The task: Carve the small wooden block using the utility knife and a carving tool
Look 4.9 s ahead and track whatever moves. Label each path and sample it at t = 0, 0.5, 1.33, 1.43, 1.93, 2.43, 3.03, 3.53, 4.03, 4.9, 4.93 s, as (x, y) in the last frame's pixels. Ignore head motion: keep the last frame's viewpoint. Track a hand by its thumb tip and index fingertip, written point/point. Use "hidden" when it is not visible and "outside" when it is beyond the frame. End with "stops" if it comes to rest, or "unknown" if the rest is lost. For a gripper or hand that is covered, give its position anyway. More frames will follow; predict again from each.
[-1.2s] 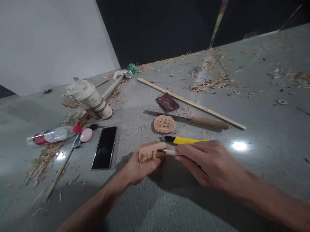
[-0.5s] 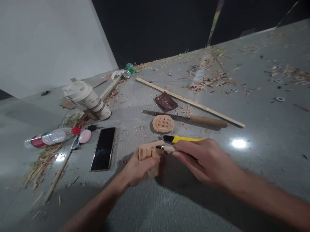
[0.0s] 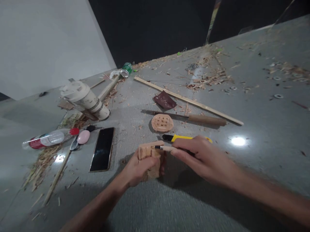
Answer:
small wooden block: (150, 159) (151, 159) (155, 160) (155, 164) (156, 164) (155, 162) (150, 156) (149, 154) (150, 154) (150, 158) (150, 158)
wooden-handled carving tool: (174, 150) (174, 148) (177, 144) (174, 146) (180, 136) (186, 128) (182, 127) stops
yellow utility knife: (185, 138) (185, 138) (185, 138) (185, 138) (185, 138) (185, 138) (186, 132) (175, 145) (177, 147) (174, 147) (174, 147)
left hand: (163, 160)/(163, 163) (162, 160)/(163, 162) (163, 159)/(167, 159) (166, 165)/(167, 163) (166, 166)/(168, 160) (160, 157)/(169, 144) (157, 151)/(163, 140) (163, 151)/(161, 141) (165, 152)/(163, 142) (164, 148)/(162, 152) (163, 147)/(162, 152)
right hand: (170, 150)/(184, 161) (171, 149)/(184, 159) (172, 147)/(176, 152) (169, 149)/(171, 153) (176, 137)/(181, 145) (182, 129)/(185, 131) (182, 135)/(183, 133) (175, 150)/(170, 144) (177, 152)/(171, 146) (174, 151)/(173, 144) (174, 151)/(173, 144)

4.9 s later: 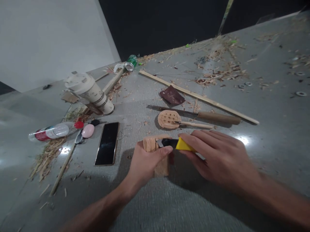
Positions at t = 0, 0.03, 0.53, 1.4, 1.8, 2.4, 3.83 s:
small wooden block: (157, 155) (157, 155) (169, 165) (159, 155) (166, 162) (156, 149) (158, 155)
yellow utility knife: (187, 145) (187, 145) (196, 134) (188, 145) (195, 137) (188, 147) (188, 147)
left hand: (172, 145)/(170, 149) (172, 145)/(169, 150) (185, 153)/(180, 152) (174, 146)/(172, 146) (180, 150)/(178, 152) (174, 153)/(170, 139) (178, 149)/(172, 144)
right hand: (183, 149)/(182, 142) (183, 149)/(182, 142) (191, 138)/(188, 129) (184, 150)/(181, 144) (188, 141)/(187, 133) (186, 151)/(182, 144) (184, 151)/(182, 144)

